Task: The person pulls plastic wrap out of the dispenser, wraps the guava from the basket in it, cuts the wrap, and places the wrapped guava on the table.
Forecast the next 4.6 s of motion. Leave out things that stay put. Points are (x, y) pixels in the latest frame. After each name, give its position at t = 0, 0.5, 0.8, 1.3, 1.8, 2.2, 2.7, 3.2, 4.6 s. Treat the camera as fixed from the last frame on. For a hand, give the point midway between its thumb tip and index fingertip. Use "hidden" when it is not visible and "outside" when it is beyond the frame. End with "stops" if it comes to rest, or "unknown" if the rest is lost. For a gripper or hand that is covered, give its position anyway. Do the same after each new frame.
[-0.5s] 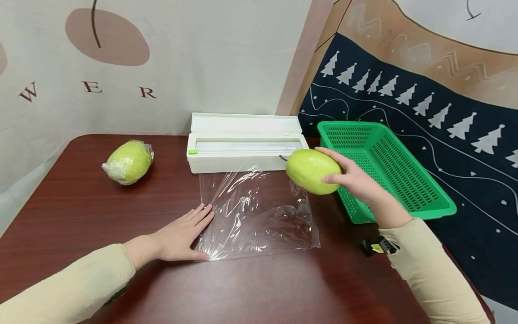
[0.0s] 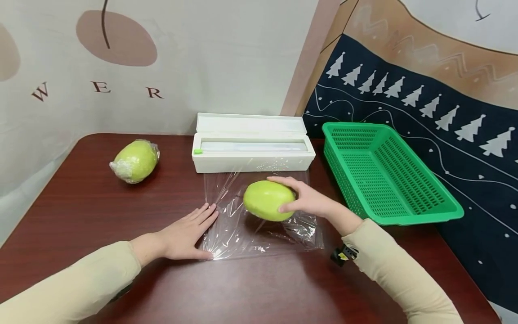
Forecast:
green guava: (270, 201) (258, 212) (259, 210) (260, 210) (261, 211) (261, 211) (261, 211) (261, 211) (261, 190)
clear plastic wrap sheet: hidden hidden hidden hidden (259, 214) (259, 214) (259, 212) (260, 209) (260, 186)
right hand: (266, 193) (253, 205) (255, 204) (263, 200) (301, 243) (313, 253) (313, 248) (317, 243) (313, 186)

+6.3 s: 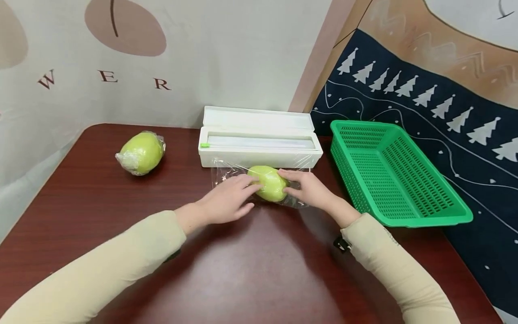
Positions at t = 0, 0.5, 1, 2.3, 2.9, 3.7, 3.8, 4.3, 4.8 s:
green guava: (268, 184) (268, 183) (268, 182) (269, 174) stops
clear plastic wrap sheet: (262, 184) (263, 182) (263, 181) (265, 174) stops
left hand: (249, 192) (255, 187) (256, 182) (254, 172) (251, 170) (251, 167) stops
right hand: (273, 181) (275, 171) (269, 183) (269, 175) (270, 173) (271, 171) (271, 170) stops

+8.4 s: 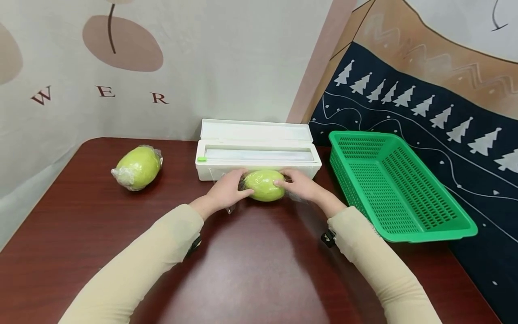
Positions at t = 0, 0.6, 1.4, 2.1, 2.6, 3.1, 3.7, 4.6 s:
left hand: (245, 182) (243, 184) (198, 155) stops
right hand: (267, 179) (266, 183) (270, 178) (215, 155) (200, 157) (198, 160) (202, 160) (205, 160)

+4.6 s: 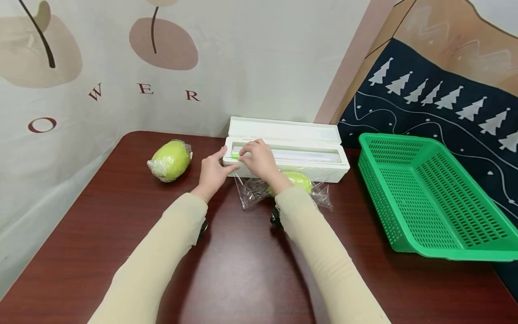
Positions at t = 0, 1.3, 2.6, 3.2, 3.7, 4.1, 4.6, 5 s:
small green slide cutter: (236, 155) (275, 158) (294, 159) (302, 159) (310, 159) (315, 160) (319, 160) (320, 159)
right hand: (231, 157) (270, 158) (290, 160) (298, 160) (308, 161) (313, 161) (317, 160) (318, 160)

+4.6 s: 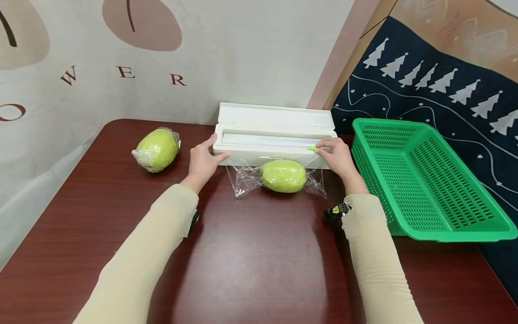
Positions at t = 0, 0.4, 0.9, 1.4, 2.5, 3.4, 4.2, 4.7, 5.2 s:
green guava: (283, 176) (283, 176) (283, 176) (283, 176) (283, 176) (283, 176) (283, 176) (281, 197) (281, 198)
clear plastic wrap sheet: (277, 177) (277, 177) (277, 177) (277, 177) (277, 177) (275, 187) (275, 190) (274, 191) (279, 193)
small green slide cutter: (312, 148) (313, 147) (325, 148) (328, 148) (334, 149) stops
left hand: (215, 142) (215, 142) (216, 142) (215, 142) (215, 142) (216, 143) (221, 158) (224, 165) (236, 168)
right hand: (310, 148) (311, 148) (323, 149) (327, 147) (332, 148) (317, 161) (312, 173) (306, 181) (316, 168)

